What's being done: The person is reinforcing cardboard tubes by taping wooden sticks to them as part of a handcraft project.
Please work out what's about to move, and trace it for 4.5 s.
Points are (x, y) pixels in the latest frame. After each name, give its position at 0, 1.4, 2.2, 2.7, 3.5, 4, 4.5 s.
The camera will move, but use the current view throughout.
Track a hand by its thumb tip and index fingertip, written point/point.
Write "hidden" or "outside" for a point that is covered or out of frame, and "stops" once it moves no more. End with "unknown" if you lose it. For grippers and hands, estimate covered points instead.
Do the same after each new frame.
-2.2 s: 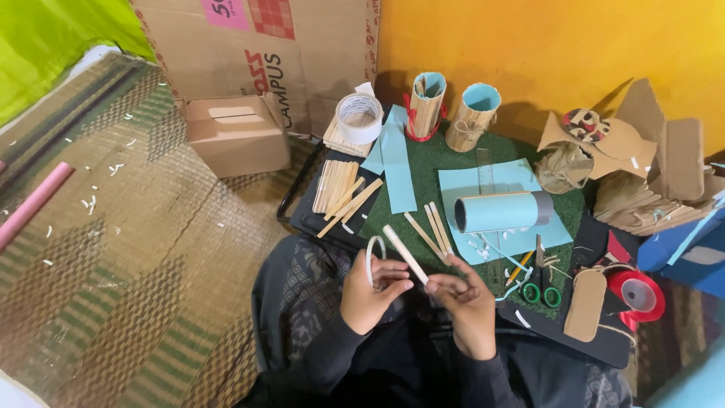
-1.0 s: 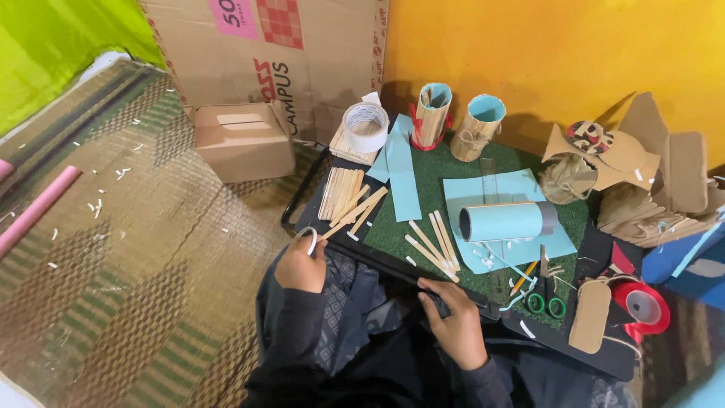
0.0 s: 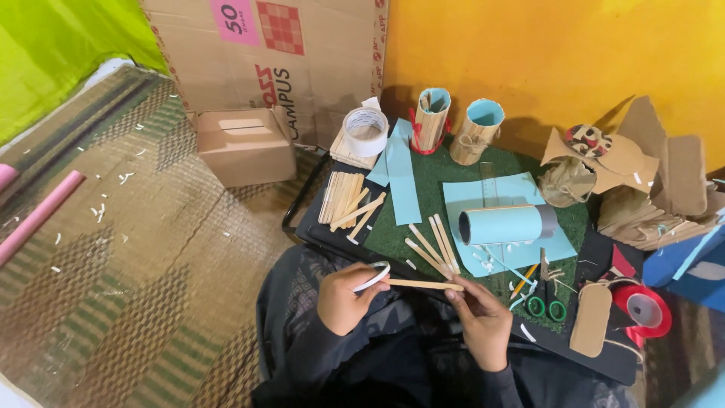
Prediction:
thin white tape roll: (372, 277) (358, 268) (355, 267) (368, 279) (350, 263) stops
wooden craft stick: (424, 284) (400, 282) (398, 282) (418, 277) (393, 285) stops
left hand: (382, 286)/(386, 274) (370, 277)/(365, 262) (367, 275)/(364, 264) (367, 279)/(371, 270) (368, 272)/(365, 260) (361, 268)/(358, 256) (360, 269)/(358, 258)
right hand: (448, 295)/(453, 277) (435, 300)/(430, 291) (432, 301)/(429, 291) (440, 297)/(429, 292) (422, 307)/(416, 299) (431, 303)/(423, 296) (427, 307)/(425, 285)

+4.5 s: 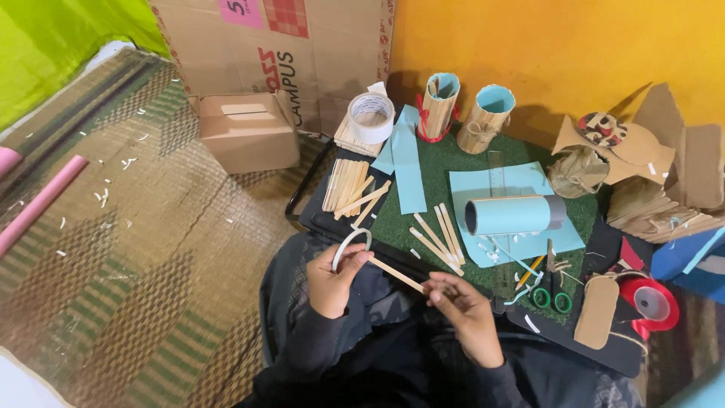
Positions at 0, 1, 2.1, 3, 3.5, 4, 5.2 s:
thin white tape roll: (352, 250) (349, 247) (405, 278) (401, 274) (404, 285) (404, 293) (357, 259)
wooden craft stick: (397, 274) (427, 269) (432, 268) (432, 268) (432, 268) (432, 268) (417, 273)
left hand: (366, 258)/(363, 247) (341, 255)/(364, 247) (415, 313)/(433, 272) (410, 306)/(433, 274) (407, 308)/(419, 312) (404, 313)/(401, 330) (392, 267)/(370, 242)
right hand: (433, 297)/(431, 274) (457, 289)/(456, 279) (427, 309)/(432, 290) (422, 306)/(427, 298) (416, 311)/(420, 304) (421, 312)/(442, 320) (436, 283)/(453, 271)

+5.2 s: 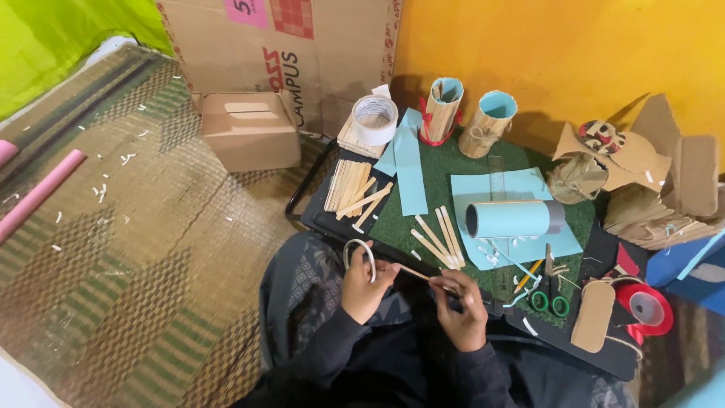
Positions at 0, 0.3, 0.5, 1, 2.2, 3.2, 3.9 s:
thin white tape roll: (359, 261) (362, 258) (375, 264) (388, 273) (383, 274) (358, 250) (392, 266)
wooden craft stick: (419, 275) (416, 277) (444, 281) (453, 288) (448, 290) (432, 270) (437, 271)
left hand: (394, 269)/(372, 244) (397, 274)/(377, 252) (408, 282)/(390, 264) (419, 292)/(402, 279) (421, 302)/(396, 291) (372, 258)/(375, 257) (407, 286)/(418, 254)
right hand: (438, 286)/(455, 275) (430, 294)/(469, 289) (426, 302)/(482, 269) (430, 303)/(477, 277) (433, 300)/(471, 281) (458, 283)/(461, 278) (462, 280)/(464, 270)

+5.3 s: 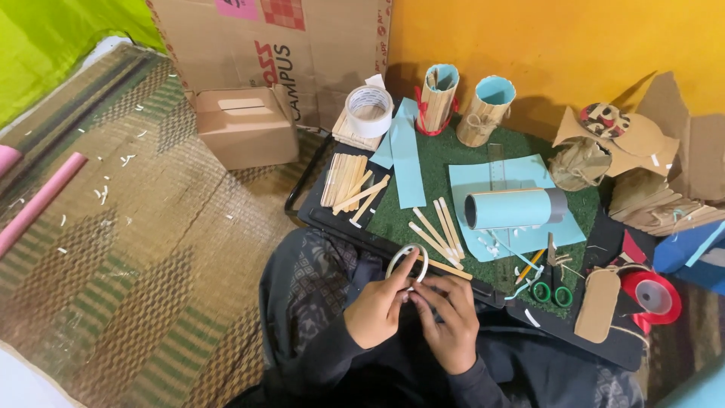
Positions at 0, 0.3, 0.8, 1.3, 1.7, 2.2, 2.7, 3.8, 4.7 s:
thin white tape roll: (408, 269) (398, 263) (398, 271) (397, 276) (345, 210) (387, 219) stops
wooden craft stick: (442, 266) (442, 266) (442, 266) (442, 266) (442, 266) (433, 265) (408, 272) (414, 297) (406, 288)
left hand: (399, 297)/(415, 249) (404, 295)/(413, 271) (409, 293)/(409, 291) (409, 296)/(414, 295) (356, 238)/(358, 228) (379, 242)/(390, 229) (420, 274)/(427, 272) (433, 297)/(436, 290) (421, 287)/(423, 284)
right hand: (411, 298)/(415, 284) (418, 296)/(432, 294) (421, 298)/(422, 291) (420, 300)/(426, 299) (474, 284)/(488, 265) (458, 279)/(466, 264) (435, 299)/(445, 298) (442, 300)/(446, 298) (453, 303)/(469, 271)

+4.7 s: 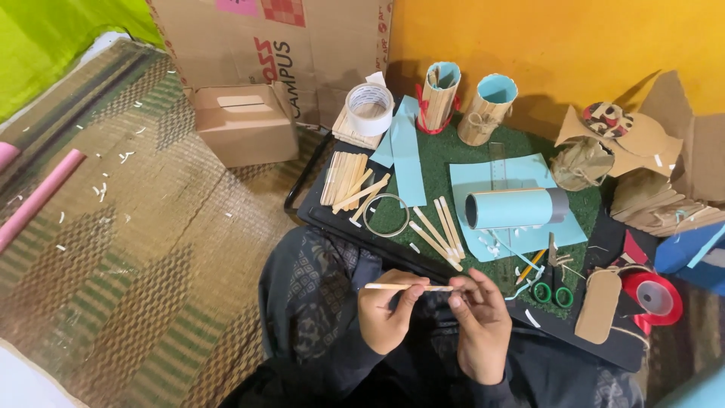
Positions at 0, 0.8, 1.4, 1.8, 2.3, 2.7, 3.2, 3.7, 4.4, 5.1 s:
wooden craft stick: (408, 287) (405, 266) (456, 235) stops
wooden craft stick: (360, 195) (360, 195) (364, 198) (367, 200) (354, 192) (430, 267) (445, 268) (434, 280) (416, 264) (427, 264)
left hand: (423, 286)/(425, 283) (425, 288)/(426, 282) (344, 212)/(340, 203) (345, 213)/(342, 209) (335, 210)/(333, 207) (392, 270)/(389, 263) (348, 239)/(327, 202) (405, 269)/(405, 258) (409, 269)/(410, 259) (421, 281)/(425, 280)
right hand: (454, 302)/(470, 270) (438, 302)/(439, 282) (469, 273)/(483, 273) (467, 276)/(478, 272) (465, 276)/(475, 272) (456, 287)/(470, 263) (478, 288)/(479, 278) (455, 288)/(457, 280) (430, 295)/(425, 293) (434, 291)/(427, 291)

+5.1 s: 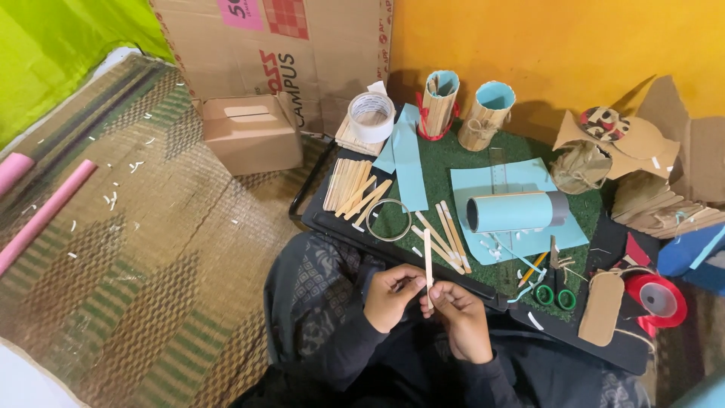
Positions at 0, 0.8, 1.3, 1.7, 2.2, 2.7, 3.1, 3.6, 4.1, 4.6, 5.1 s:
thin white tape roll: (389, 219) (389, 219) (389, 219) (389, 219) (389, 220) (383, 220) (429, 260) (433, 268) (423, 269) (413, 286) (302, 223)
wooden craft stick: (428, 266) (443, 259) (440, 265) (434, 262) (436, 268) (442, 270) stops
left hand: (423, 283)/(427, 283) (431, 288)/(431, 279) (421, 282)/(427, 285) (385, 250)/(391, 274) (385, 251)/(386, 242) (379, 237)/(380, 236) (427, 284)/(422, 282) (431, 300)/(433, 298) (425, 298)/(422, 300) (424, 303)/(419, 313) (309, 238)/(319, 243)
right hand: (436, 293)/(429, 294) (447, 287)/(440, 284) (442, 289)/(433, 285) (460, 287)/(460, 278) (467, 283)/(466, 273) (464, 285)/(462, 273) (454, 293)/(468, 273) (448, 297)/(469, 291) (439, 299)/(451, 290) (433, 307)/(437, 300) (471, 287)/(508, 259)

